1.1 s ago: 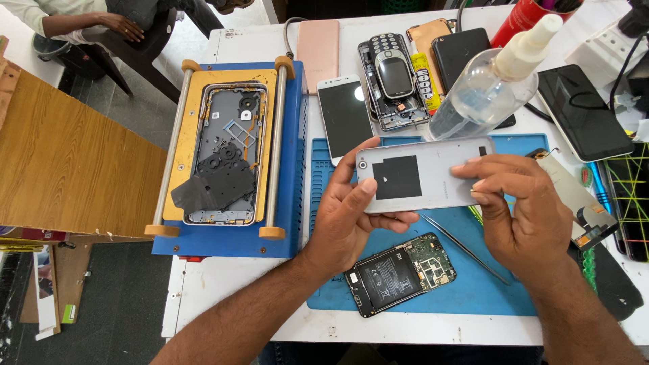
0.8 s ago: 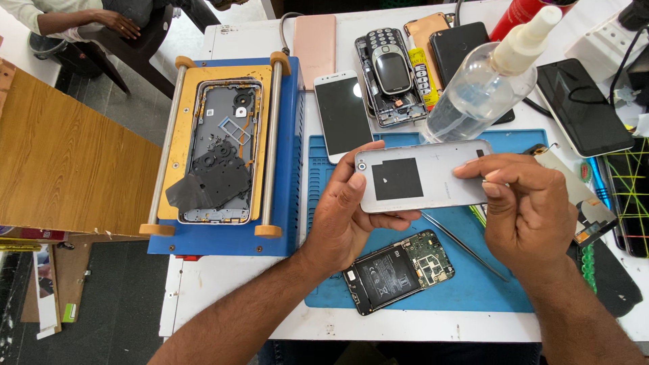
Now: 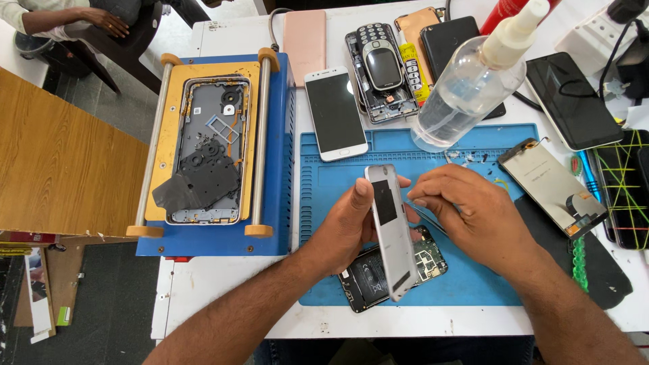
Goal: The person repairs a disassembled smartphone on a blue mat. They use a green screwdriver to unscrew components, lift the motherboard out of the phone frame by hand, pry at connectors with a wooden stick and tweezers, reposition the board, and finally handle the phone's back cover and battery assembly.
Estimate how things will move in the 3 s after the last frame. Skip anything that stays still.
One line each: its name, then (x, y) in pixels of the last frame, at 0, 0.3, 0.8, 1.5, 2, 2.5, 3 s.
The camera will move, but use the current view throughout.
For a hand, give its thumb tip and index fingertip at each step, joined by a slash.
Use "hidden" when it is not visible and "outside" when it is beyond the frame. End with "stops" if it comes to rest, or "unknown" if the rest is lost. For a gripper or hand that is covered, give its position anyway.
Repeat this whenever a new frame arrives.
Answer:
silver phone back cover: (391, 231) (374, 224) (375, 221) (361, 186) (381, 196) (389, 158) (417, 184)
left hand: (355, 180)/(403, 185) (350, 176)/(403, 197) (360, 178)/(415, 205) (329, 162)/(372, 163) (340, 171)/(393, 169) (381, 201)/(394, 168) (390, 212)/(403, 191)
right hand: (420, 203)/(416, 194) (416, 223)/(404, 218) (421, 227)/(407, 218) (418, 224)/(416, 219) (436, 202)/(434, 194) (454, 181)/(456, 175) (447, 197)/(437, 195)

